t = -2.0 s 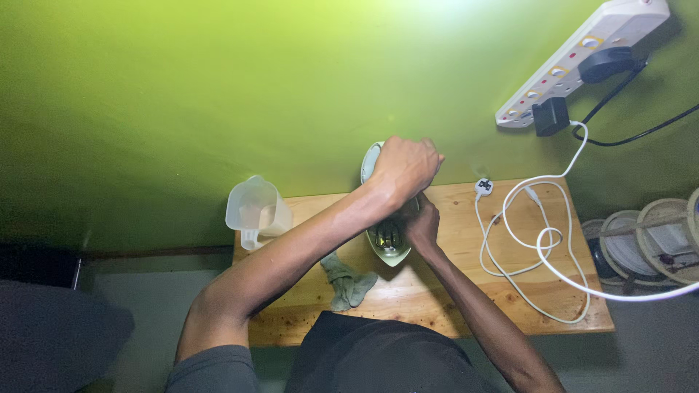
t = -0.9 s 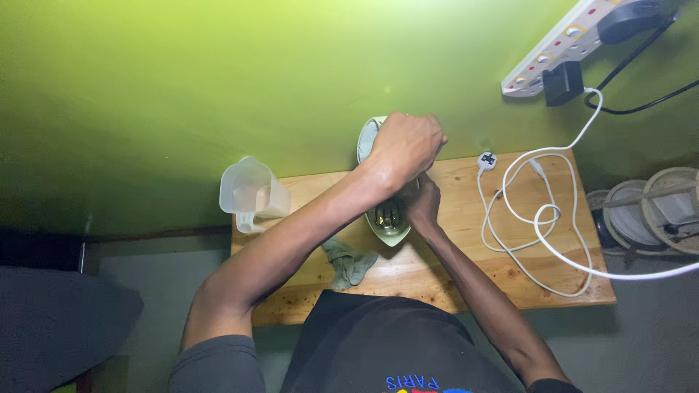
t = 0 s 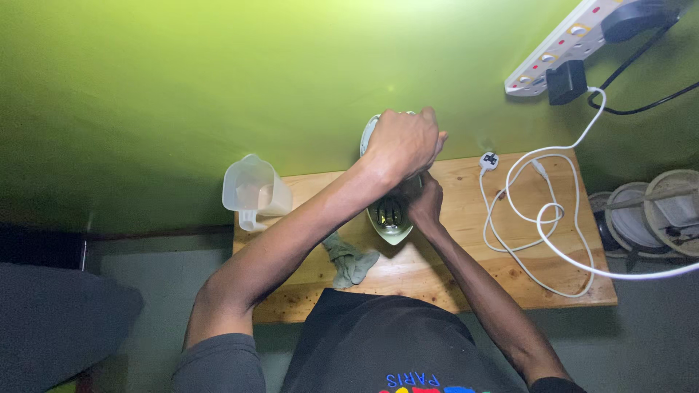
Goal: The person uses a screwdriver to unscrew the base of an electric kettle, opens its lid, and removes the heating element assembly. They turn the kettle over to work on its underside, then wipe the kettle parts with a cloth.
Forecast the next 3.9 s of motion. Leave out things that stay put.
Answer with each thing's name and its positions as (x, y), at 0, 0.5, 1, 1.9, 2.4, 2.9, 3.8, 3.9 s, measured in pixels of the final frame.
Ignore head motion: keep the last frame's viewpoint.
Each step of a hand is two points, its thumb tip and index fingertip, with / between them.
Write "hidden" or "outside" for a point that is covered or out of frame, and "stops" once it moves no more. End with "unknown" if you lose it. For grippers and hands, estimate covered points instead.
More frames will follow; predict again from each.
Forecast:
pale green electric kettle: (390, 203) (391, 210) (388, 207) (390, 207) (388, 213) (384, 190) (389, 195) (388, 194)
left hand: (443, 135)/(419, 129) (449, 126)/(420, 128) (418, 152)/(421, 127) (441, 128)/(412, 133) (432, 140)/(414, 129) (445, 135)/(420, 142) (395, 160)/(383, 149) (398, 160)/(387, 153)
right hand: (396, 183)/(409, 168) (400, 185)/(410, 174) (398, 193)/(411, 183) (396, 184)/(405, 171) (394, 188)/(406, 186) (402, 189)/(408, 189) (404, 184)/(408, 174) (404, 183)/(408, 172)

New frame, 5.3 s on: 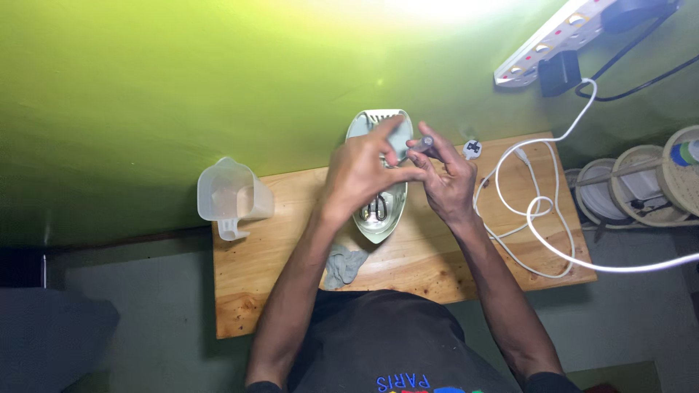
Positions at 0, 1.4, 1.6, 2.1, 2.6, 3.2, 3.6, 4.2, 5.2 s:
pale green electric kettle: (379, 196) (391, 188) (387, 193) (379, 204) (383, 217) (387, 212) (382, 216) (384, 219) (367, 221)
clear-handled screwdriver: (423, 145) (465, 146) (456, 161) (448, 200) (422, 174) (423, 203) (416, 210) (436, 221) (340, 197)
left hand: (417, 177)/(398, 120) (383, 180)/(371, 163) (387, 189)/(376, 173) (379, 205)/(375, 169) (398, 172)/(386, 142) (378, 145)/(367, 144) (377, 148)/(367, 147) (391, 206)/(383, 188) (352, 189)/(353, 194)
right hand: (411, 155)/(423, 122) (463, 138)/(470, 133) (457, 156)/(465, 149) (445, 197)/(453, 188) (409, 178)/(419, 166) (409, 208)/(410, 190) (405, 211)/(405, 196) (442, 211)/(441, 199) (394, 179)/(361, 177)

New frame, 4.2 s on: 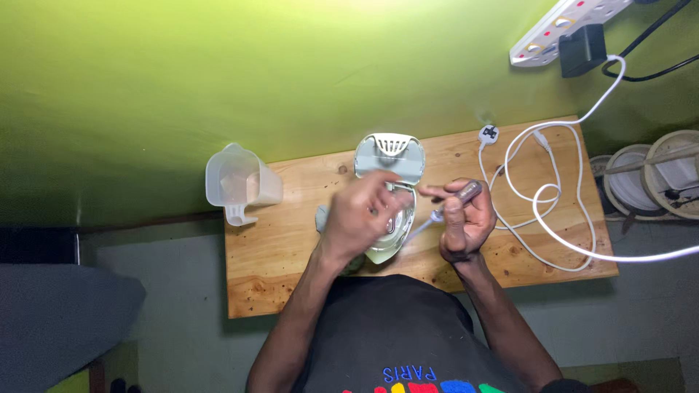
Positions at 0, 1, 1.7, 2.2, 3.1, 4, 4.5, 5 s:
pale green electric kettle: (391, 207) (377, 208) (382, 221) (387, 220) (389, 235) stops
clear-handled screwdriver: (446, 210) (346, 184) (343, 184) (348, 177) (385, 223) (386, 213) hidden hidden
left hand: (399, 194)/(391, 175) (358, 176)/(360, 181) (356, 182)/(352, 186) (360, 176)/(356, 177) (397, 227)/(388, 216) (383, 225)/(392, 211) (383, 222)/(396, 201) (401, 225)/(421, 187)
right hand: (452, 199)/(451, 187) (405, 166)/(373, 164) (431, 167)/(378, 163) (410, 157)/(369, 154) (407, 164)/(366, 165) (410, 162)/(356, 172) (405, 161)/(363, 171) (405, 160)/(363, 173)

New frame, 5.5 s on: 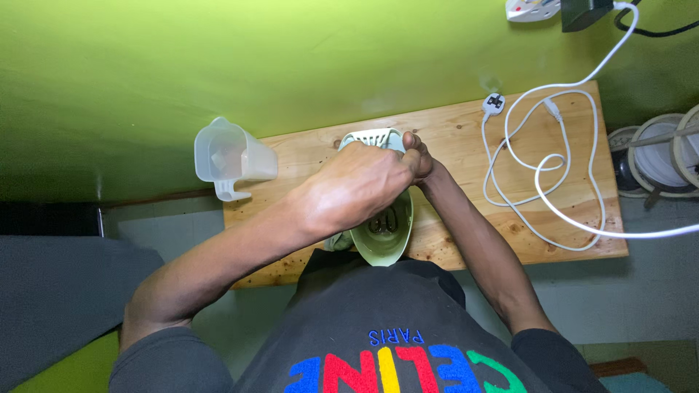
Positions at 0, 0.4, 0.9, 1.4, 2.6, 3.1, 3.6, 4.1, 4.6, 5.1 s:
pale green electric kettle: (383, 212) (383, 212) (383, 214) (382, 217) (385, 218) (384, 219) (384, 219) (380, 213) (379, 189) (378, 159)
left hand: (396, 179)/(398, 166) (400, 177)/(402, 162) (405, 174)/(387, 161) (402, 174)/(397, 137) (396, 175)/(391, 150) (406, 191)/(398, 176) (399, 189)/(401, 158) (418, 192)/(407, 165) (395, 159)/(370, 158) (404, 124)/(384, 119)
right hand: (406, 136)/(364, 146) (400, 132)/(367, 148) (399, 125)/(374, 147) (404, 131)/(361, 140) (398, 130)/(359, 141) (401, 138)/(362, 149) (403, 136)/(364, 148) (402, 135)/(361, 143) (407, 119)/(359, 118) (402, 84)/(357, 83)

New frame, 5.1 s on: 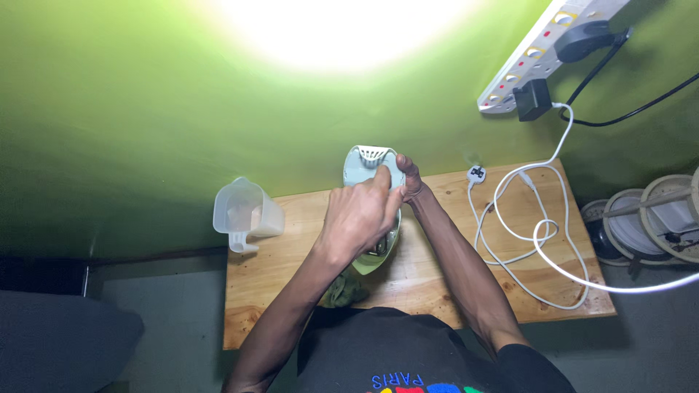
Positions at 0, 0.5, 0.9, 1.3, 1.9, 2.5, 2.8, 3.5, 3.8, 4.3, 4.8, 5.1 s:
pale green electric kettle: (377, 219) (377, 225) (373, 221) (372, 222) (377, 216) (381, 216) (382, 217) (385, 216) stops
clear-handled screwdriver: hidden hidden (354, 212) (308, 212) (345, 172) (348, 176) (350, 176) (355, 178) (355, 176) (352, 176) (355, 182) (356, 181)
left hand: (400, 187)/(383, 182) (402, 162)/(379, 172) (360, 201)/(353, 210) (328, 193)/(321, 215) (384, 171)/(360, 174) (386, 173)/(360, 178) stops
right hand: (397, 155)/(359, 154) (404, 148)/(367, 155) (416, 158)/(379, 150) (396, 218)/(403, 211) (404, 213)/(402, 200) (392, 205)/(400, 197) (393, 204)/(397, 200) (398, 198)/(404, 201) (402, 196)/(400, 193) (413, 199)/(403, 195) (402, 198)/(406, 199) (404, 192)/(414, 202)

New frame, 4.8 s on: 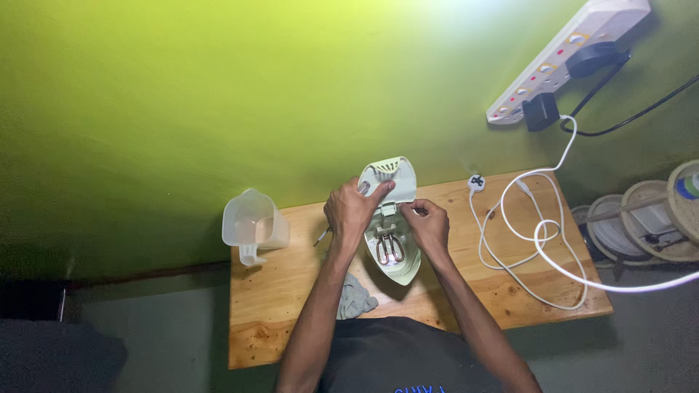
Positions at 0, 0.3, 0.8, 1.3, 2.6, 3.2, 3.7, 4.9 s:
pale green electric kettle: (391, 225) (392, 223) (391, 225) (392, 228) (392, 228) (409, 226) stops
clear-handled screwdriver: (358, 192) (360, 191) (360, 190) (333, 200) (318, 221) (325, 228) (332, 225) (378, 240)
left hand: (394, 186)/(365, 190) (393, 185)/(367, 188) (395, 184)/(367, 187) (360, 200)/(345, 191) (335, 221)/(337, 224) (341, 227)/(332, 234) (346, 229)/(332, 231) (390, 243)/(378, 210)
right hand: (402, 208)/(406, 209) (403, 202)/(413, 211) (409, 207)/(416, 208) (423, 222)/(420, 225) (417, 210)/(440, 193) (435, 208)/(441, 200) (436, 209)/(441, 202) (429, 207)/(428, 195)

